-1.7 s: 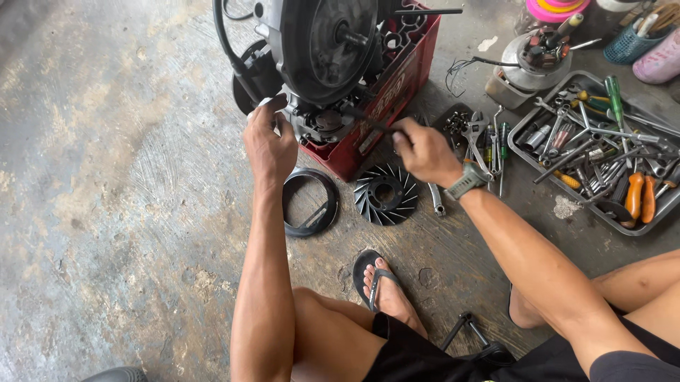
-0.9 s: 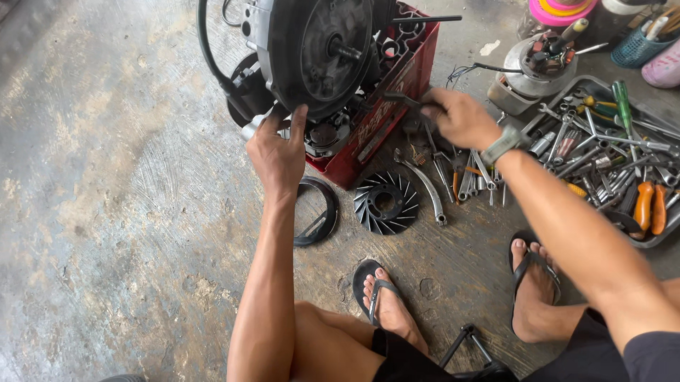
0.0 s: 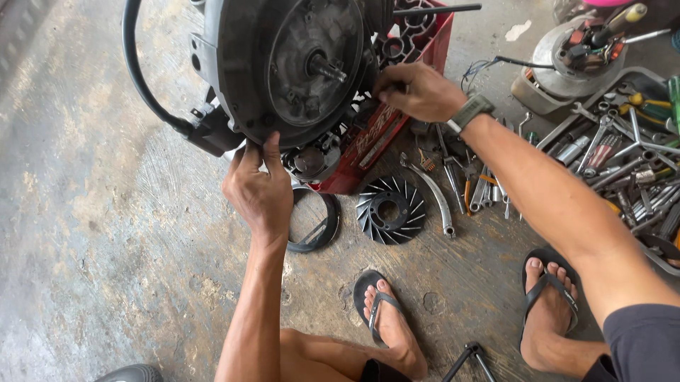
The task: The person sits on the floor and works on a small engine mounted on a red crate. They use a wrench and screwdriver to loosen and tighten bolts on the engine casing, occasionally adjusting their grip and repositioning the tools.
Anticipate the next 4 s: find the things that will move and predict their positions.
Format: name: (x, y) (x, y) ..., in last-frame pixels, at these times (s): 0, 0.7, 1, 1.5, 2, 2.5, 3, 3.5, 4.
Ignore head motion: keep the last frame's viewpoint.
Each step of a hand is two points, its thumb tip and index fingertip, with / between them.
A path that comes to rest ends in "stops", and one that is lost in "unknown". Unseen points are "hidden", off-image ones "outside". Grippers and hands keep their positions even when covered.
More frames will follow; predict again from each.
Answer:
small black brush: (387, 91) (375, 102) (376, 106) (391, 95) (395, 106) (385, 100) (377, 103) (381, 103) (393, 105)
left hand: (274, 136)/(266, 133) (274, 138)/(269, 136) (275, 139)/(270, 136) (272, 135)/(266, 132) (311, 143)/(295, 154) (323, 85)/(344, 60) (330, 82)/(349, 58) stops
right hand: (384, 97)/(375, 98) (379, 110)/(365, 108) (380, 117)/(364, 112) (386, 102)/(378, 100) (397, 115)/(386, 116) (388, 110)/(379, 111) (375, 112)/(367, 108) (388, 111)/(372, 100) (394, 108)/(381, 103)

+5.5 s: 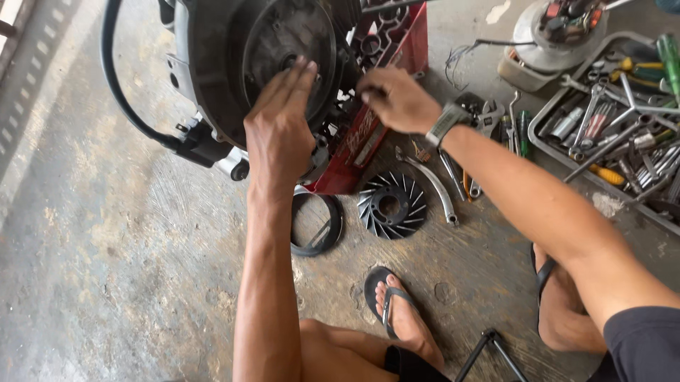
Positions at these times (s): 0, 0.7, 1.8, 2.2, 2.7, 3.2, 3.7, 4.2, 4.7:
small black brush: (365, 93) (352, 106) (396, 86) (387, 107) (352, 108) (369, 103) (408, 102) hidden hidden
left hand: (288, 100)/(311, 63) (296, 100)/(314, 69) (296, 111)/(303, 76) (274, 126)/(275, 110) (288, 137)/(290, 122) (291, 140)/(293, 123) (306, 148)/(306, 128) (421, 183)/(415, 175) (418, 210)/(416, 206)
right hand: (366, 97)/(356, 95) (354, 104)/(345, 105) (397, 92)/(388, 86) (397, 123)/(393, 104) (362, 112)/(349, 102) (378, 105)/(364, 98) (418, 106)/(407, 97) (466, 157)/(468, 145) (460, 187)/(460, 181)

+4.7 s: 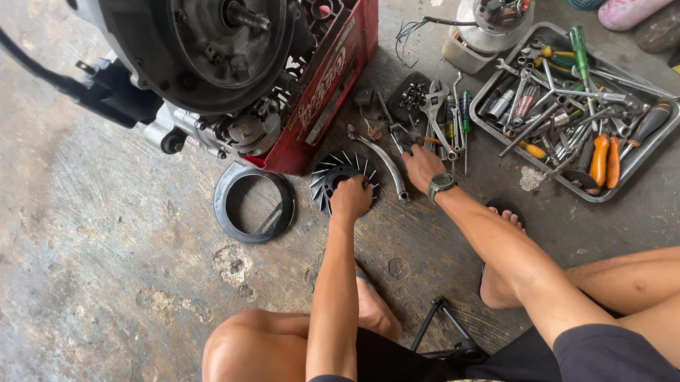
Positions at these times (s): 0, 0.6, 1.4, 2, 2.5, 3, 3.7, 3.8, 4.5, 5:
small black brush: hidden (374, 184) (352, 169) (323, 144) (303, 145) (296, 128) hidden hidden hidden hidden
curved metal kick-start lever: (387, 159) (380, 151) (390, 100) (386, 69) (375, 37) (365, 27) (337, 0) (335, 2) outside outside
left hand: (369, 186)/(367, 183) (376, 187)/(373, 185) (361, 178)/(357, 171) (326, 142)/(329, 132) (322, 151)/(315, 115) (312, 122)/(300, 109) (303, 98)/(292, 94) (305, 98)/(293, 95) (325, 100)/(249, 54) (309, 86)/(241, 52)
right hand: (408, 163)/(408, 158) (383, 172)/(396, 153) (376, 125)/(379, 112) (363, 81)/(368, 83) (355, 52)/(358, 53) (345, 40)/(346, 38) (315, 15)/(317, 3) (313, 13)/(316, 3) (317, 6)/outside (320, 9)/outside

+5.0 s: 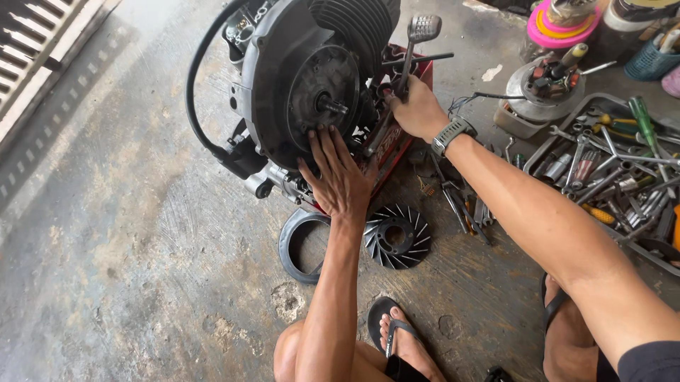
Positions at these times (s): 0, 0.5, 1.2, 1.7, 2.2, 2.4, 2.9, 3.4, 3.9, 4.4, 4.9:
left hand: (377, 151)/(331, 128) (372, 151)/(329, 127) (378, 151)/(332, 127) (376, 153)/(332, 128) (378, 153)/(334, 132) (375, 148)/(336, 132) (379, 173)/(343, 138) (377, 154)/(348, 138) (439, 202)/(436, 182) (429, 184)/(427, 169) (440, 188)/(439, 172)
right hand: (390, 97)/(393, 87) (386, 93)/(389, 85) (374, 116)/(383, 110) (367, 123)/(379, 110) (371, 129)/(380, 124) (424, 96)/(424, 106) (467, 137)/(466, 141) (418, 193)/(414, 189) (447, 212)/(443, 211) (527, 172)/(523, 170) (530, 171)/(526, 168)

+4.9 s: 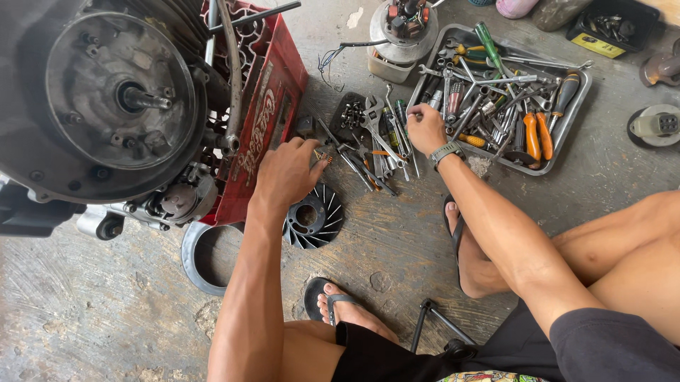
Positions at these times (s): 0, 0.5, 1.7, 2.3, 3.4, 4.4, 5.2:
black and yellow screwdriver: (396, 139) (396, 139) (396, 132) (313, 159) (297, 135) (311, 125) (315, 126)
left hand: (325, 161)/(320, 143) (335, 160)/(331, 146) (335, 162)/(329, 146) (276, 155)/(256, 133) (232, 157)/(188, 131) (216, 146)/(173, 126) (222, 155)/(183, 123)
right hand: (409, 115)/(406, 113) (407, 139)/(404, 138) (402, 143)/(409, 147) (330, 167)/(322, 158) (286, 133)/(291, 129) (294, 122)/(303, 118) (296, 121)/(308, 115)

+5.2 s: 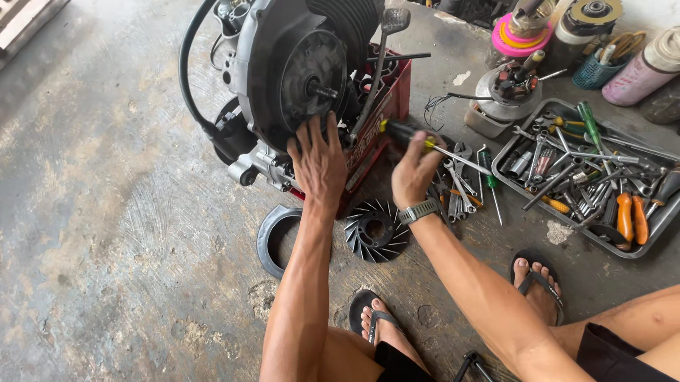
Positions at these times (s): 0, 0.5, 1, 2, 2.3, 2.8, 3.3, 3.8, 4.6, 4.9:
black and yellow screwdriver: (426, 142) (405, 145) (402, 140) (406, 148) (419, 159) hidden hidden hidden (487, 187) (487, 187)
silver adjustable wrench: (459, 172) (459, 172) (459, 172) (459, 172) (459, 172) (459, 172) (461, 169) (464, 155) (437, 134) (405, 156)
left hand: (342, 151)/(330, 117) (331, 140)/(329, 114) (327, 136)/(327, 112) (349, 154)/(330, 114) (370, 141)/(361, 117) (431, 200)/(429, 184) (425, 190)/(427, 176) (426, 182)/(426, 171) (393, 143)/(385, 126) (350, 141)/(344, 124)
right hand: (416, 133)/(422, 134) (390, 136)/(399, 135) (388, 136)/(398, 132) (400, 141)/(404, 142) (411, 153)/(421, 143) (471, 189)/(483, 185) (468, 170)/(469, 170) (457, 163)/(473, 161) (435, 140)/(430, 142) (412, 150)/(400, 164)

